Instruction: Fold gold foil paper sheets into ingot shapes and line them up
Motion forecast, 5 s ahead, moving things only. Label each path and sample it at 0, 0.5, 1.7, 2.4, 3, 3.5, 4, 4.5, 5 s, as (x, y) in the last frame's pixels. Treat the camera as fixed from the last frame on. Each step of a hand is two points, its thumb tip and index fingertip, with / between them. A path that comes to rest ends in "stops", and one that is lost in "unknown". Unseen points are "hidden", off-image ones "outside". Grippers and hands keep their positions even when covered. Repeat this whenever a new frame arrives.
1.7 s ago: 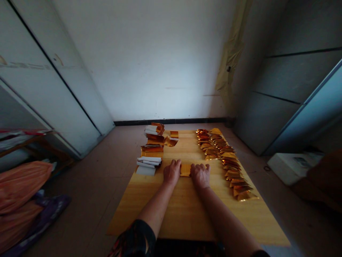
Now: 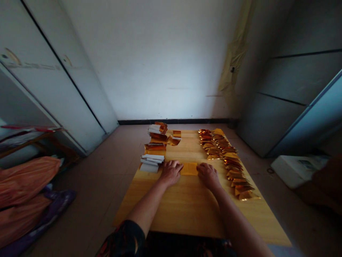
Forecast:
left hand: (177, 172)/(184, 166) (184, 175)/(184, 166) (181, 164)/(181, 162) (181, 162)/(181, 161) (181, 164)/(181, 165) (184, 167)/(181, 165) (177, 167)/(181, 166) (181, 168)/(181, 162) (181, 170)/(183, 170)
right hand: (200, 172)/(196, 170) (195, 173)/(194, 164) (194, 164)/(195, 159) (194, 164)/(195, 163) (196, 164)/(195, 165) (190, 166)/(195, 164) (199, 166)/(196, 166) (197, 166)/(195, 162) (201, 168)/(197, 169)

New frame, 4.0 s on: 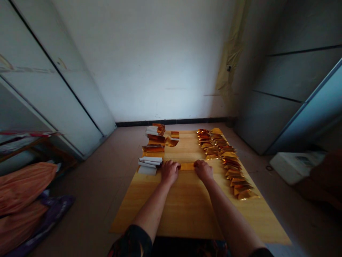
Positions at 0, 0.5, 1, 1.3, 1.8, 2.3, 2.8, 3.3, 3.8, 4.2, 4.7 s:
left hand: (176, 168)/(180, 167) (180, 169)/(180, 163) (180, 171)/(182, 172) (181, 172)/(182, 173) (180, 168)/(179, 170) (180, 167)/(178, 168) (181, 168)/(183, 170) (179, 169)/(183, 169) (183, 169)/(182, 168) (178, 169)/(183, 167) (178, 172)/(183, 172)
right hand: (198, 167)/(195, 166) (196, 166)/(194, 163) (200, 169)/(196, 169) (196, 171)/(194, 172) (195, 167)/(197, 169) (196, 167)/(197, 168) (194, 166)/(192, 167) (195, 166)/(194, 166) (190, 170)/(194, 167) (198, 168)/(195, 166) (199, 168)/(196, 170)

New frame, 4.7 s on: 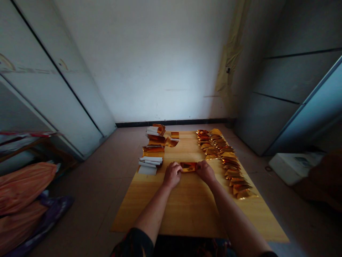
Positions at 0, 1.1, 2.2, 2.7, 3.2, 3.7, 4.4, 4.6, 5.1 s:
left hand: (178, 172)/(183, 172) (182, 173)/(184, 171) (183, 175)/(184, 178) (182, 175)/(186, 176) (184, 177)/(188, 174) (182, 177)/(189, 174) stops
right hand: (199, 169)/(196, 170) (199, 174)/(195, 170) (196, 174)/(194, 174) (195, 179)/(192, 175) (195, 180)/(192, 177) (195, 170)/(195, 163) (194, 169)/(192, 165) (194, 170)/(190, 168) (191, 172)/(190, 171)

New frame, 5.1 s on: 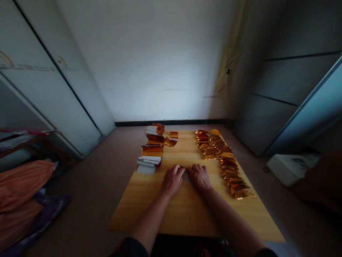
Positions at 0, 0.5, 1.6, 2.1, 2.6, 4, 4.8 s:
left hand: (179, 176)/(185, 169) (178, 177)/(186, 169) (180, 176)/(184, 167) (180, 176)/(186, 168) (182, 176)/(186, 167) (186, 179)/(187, 181) (186, 177)/(187, 180)
right hand: (189, 171)/(188, 171) (189, 171)/(188, 171) (189, 178)/(187, 173) (190, 178)/(185, 171) (197, 180)/(193, 174) (194, 180)/(195, 179) (193, 174)/(194, 176)

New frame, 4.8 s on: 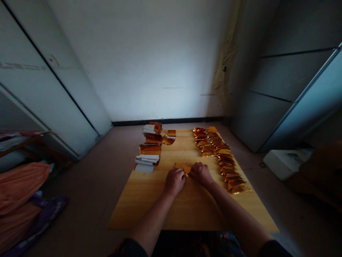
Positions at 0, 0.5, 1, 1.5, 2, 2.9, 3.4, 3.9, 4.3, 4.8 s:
left hand: (184, 175)/(185, 177) (184, 175)/(185, 178) (184, 176)/(186, 176) (183, 174)/(184, 175) (184, 176)/(188, 175) (182, 177)/(184, 172) (183, 179)/(184, 172) (182, 177)/(185, 173) (181, 180)/(185, 174) (180, 183)/(185, 175)
right hand: (191, 171)/(192, 173) (191, 174)/(192, 174) (191, 170)/(192, 172) (191, 169)/(192, 171) (194, 170)/(191, 171) (188, 179)/(186, 177) (186, 175)/(187, 178) (188, 177)/(186, 177) (187, 172)/(187, 174) (187, 171)/(189, 172)

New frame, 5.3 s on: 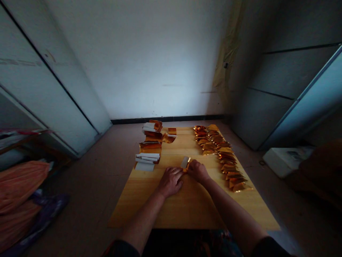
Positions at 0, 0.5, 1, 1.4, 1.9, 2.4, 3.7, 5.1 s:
left hand: (182, 182)/(187, 173) (182, 182)/(187, 175) (184, 179)/(186, 177) (180, 169)/(180, 171) (181, 169)/(181, 172) (183, 176)/(183, 174) (183, 172)/(184, 172) (185, 181)/(189, 174)
right hand: (188, 169)/(190, 170) (189, 170)/(190, 170) (192, 168)/(189, 168) (190, 175)/(190, 176) (189, 177)/(190, 179) (189, 178)/(190, 180) (193, 175)/(192, 176) (192, 170)/(194, 170)

